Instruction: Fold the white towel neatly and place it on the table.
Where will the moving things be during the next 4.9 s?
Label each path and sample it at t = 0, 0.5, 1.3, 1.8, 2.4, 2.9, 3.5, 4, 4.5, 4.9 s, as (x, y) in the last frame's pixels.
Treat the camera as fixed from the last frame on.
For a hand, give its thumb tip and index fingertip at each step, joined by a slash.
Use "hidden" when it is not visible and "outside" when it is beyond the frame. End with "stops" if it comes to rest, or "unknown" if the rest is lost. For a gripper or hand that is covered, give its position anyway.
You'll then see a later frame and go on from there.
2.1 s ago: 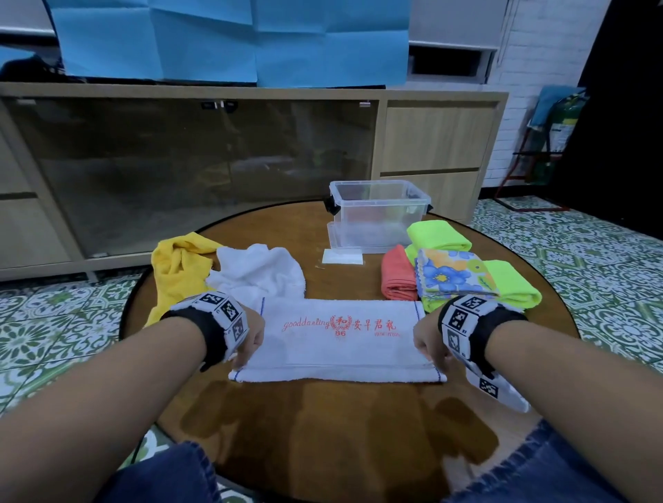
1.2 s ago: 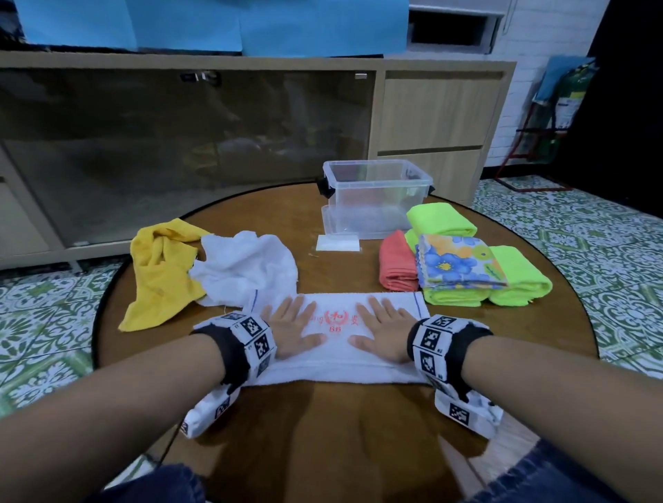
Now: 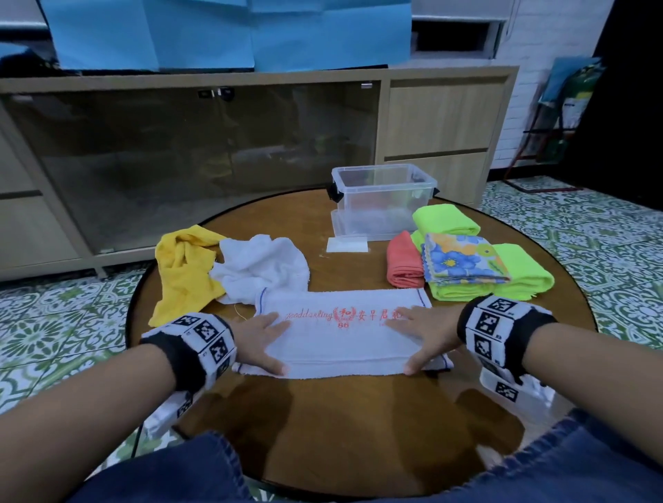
left hand: (296, 370)/(288, 320) (279, 347)/(295, 345) (258, 334)/(269, 337) (243, 369)/(255, 360) (329, 313)/(337, 305) (324, 340)/(307, 309) (349, 369)/(338, 330) (287, 352)/(275, 312) (341, 359)/(317, 317) (273, 299)/(283, 279)
right hand: (399, 369)/(387, 319) (406, 353)/(389, 332) (446, 340)/(445, 339) (453, 359)/(447, 352) (377, 312)/(368, 290) (367, 331)/(376, 298) (354, 360)/(356, 322) (411, 336)/(402, 296) (416, 368)/(402, 310) (393, 295)/(390, 289)

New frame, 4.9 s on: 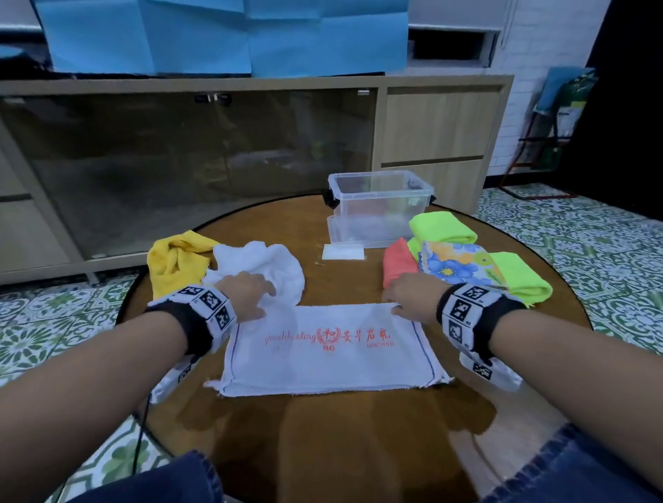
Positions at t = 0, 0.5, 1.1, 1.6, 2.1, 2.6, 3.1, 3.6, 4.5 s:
white towel with red lettering: (330, 348) (333, 342) (345, 333) (347, 337) (346, 338) (336, 340) (315, 342) (333, 339) (328, 283)
left hand: (267, 309)/(278, 288) (272, 325)/(277, 303) (262, 329)/(270, 315) (247, 362)/(268, 348) (328, 321)/(330, 301) (307, 340)/(301, 313) (293, 345)/(280, 317) (290, 343)/(276, 317) (232, 294)/(236, 292)
right hand: (389, 305)/(387, 299) (398, 306)/(394, 299) (432, 319)/(425, 316) (438, 355)/(425, 337) (380, 321)/(379, 304) (363, 348)/(368, 316) (320, 336)/(325, 300) (379, 340)/(386, 310) (418, 284)/(409, 274)

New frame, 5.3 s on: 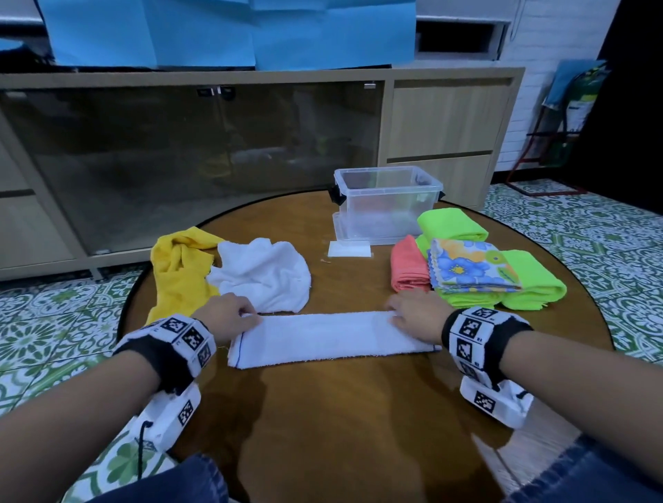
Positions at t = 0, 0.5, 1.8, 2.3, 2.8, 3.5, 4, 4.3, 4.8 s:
white towel with red lettering: (331, 337) (338, 345) (330, 336) (362, 340) (379, 340) (382, 337) (377, 338) (377, 339) (349, 332)
left hand: (260, 314)/(254, 319) (289, 307)/(294, 287) (264, 314)/(254, 311) (313, 321)/(292, 278) (341, 326)/(342, 329) (338, 332)/(336, 309) (333, 339)/(335, 320) (301, 356)/(351, 334) (322, 332)/(321, 328)
right hand: (389, 313)/(388, 308) (385, 304)/(379, 287) (291, 358)/(289, 326) (402, 331)/(410, 319) (412, 332)/(423, 316) (419, 325)/(427, 323) (420, 309)/(439, 307) (425, 319)/(435, 312) (358, 354)/(358, 342)

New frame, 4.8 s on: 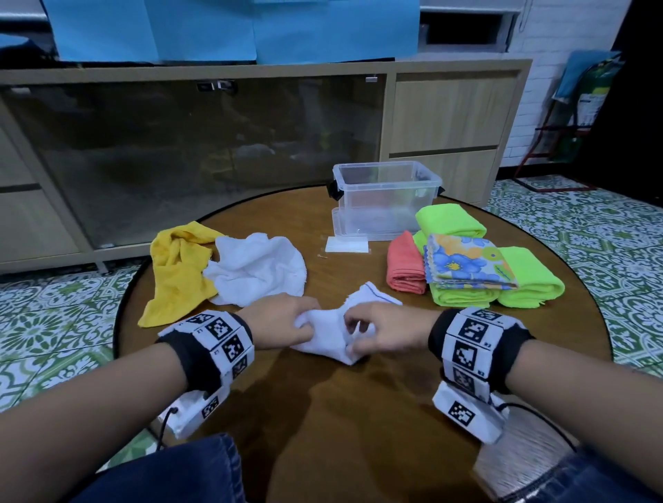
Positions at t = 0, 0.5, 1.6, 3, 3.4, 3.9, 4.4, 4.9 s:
white towel with red lettering: (340, 327) (339, 318) (337, 321) (340, 223) (343, 244) (328, 245) (335, 240) (355, 246)
left hand: (312, 327)/(313, 323) (330, 325)/(329, 296) (315, 329)/(324, 335) (294, 231)/(292, 230) (273, 275)/(267, 260) (274, 279)/(268, 265) (265, 276)/(261, 263) (265, 274)/(265, 262)
right hand: (347, 349)/(349, 337) (355, 327)/(356, 322) (345, 333)/(349, 323) (365, 231)/(366, 229) (362, 253)/(363, 256) (347, 266)/(350, 259) (348, 277)/(347, 256) (393, 271)/(401, 257)

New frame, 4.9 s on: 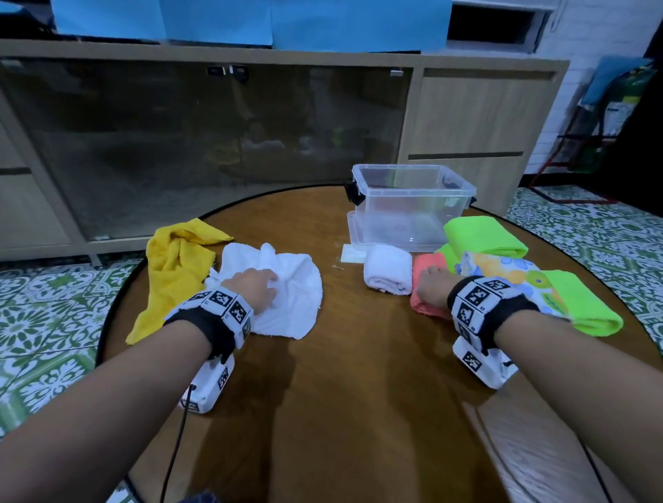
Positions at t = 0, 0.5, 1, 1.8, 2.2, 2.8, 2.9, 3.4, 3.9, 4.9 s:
plain white towel: (272, 289) (280, 286) (325, 304) (344, 284) (345, 283) (343, 293) (346, 273) (338, 277) (350, 291) (368, 354)
left hand: (274, 287)/(274, 272) (290, 230)/(300, 232) (328, 265)/(328, 249) (337, 201)/(337, 210) (337, 203)/(341, 211) (326, 201)/(328, 213) (307, 185)/(314, 197) (226, 162)/(231, 165) (160, 182)/(164, 190) (339, 230)/(349, 227)
right hand: (419, 291)/(427, 274) (373, 241)/(364, 207) (371, 250)/(392, 250) (383, 214)/(379, 206) (375, 210)/(359, 212) (383, 265)/(397, 265) (397, 259)/(408, 262) (413, 241)/(420, 242) (480, 249)/(495, 244) (390, 247)/(394, 248)

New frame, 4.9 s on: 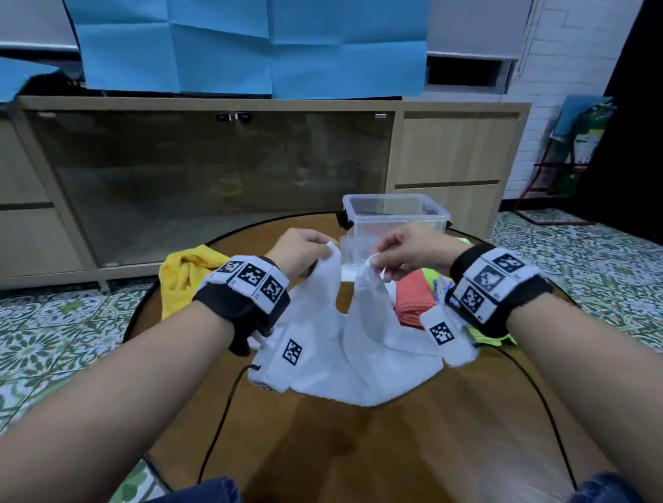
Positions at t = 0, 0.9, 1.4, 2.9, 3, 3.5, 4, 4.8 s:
plain white towel: (347, 342) (350, 332) (349, 306) (350, 261) (349, 261) (360, 300) (354, 308) (338, 259)
left hand: (328, 251)/(336, 248) (340, 244)/(348, 248) (335, 195)/(345, 198) (249, 158)/(263, 161) (251, 164)/(265, 167) (325, 193)/(323, 189) (342, 198)/(341, 202) (241, 160)/(248, 159)
right hand: (369, 263)/(372, 264) (348, 245)/(354, 252) (369, 255)/(388, 259) (440, 159)/(446, 164) (437, 167)/(443, 174) (363, 197)/(377, 180) (338, 212)/(351, 194) (445, 205)/(442, 206)

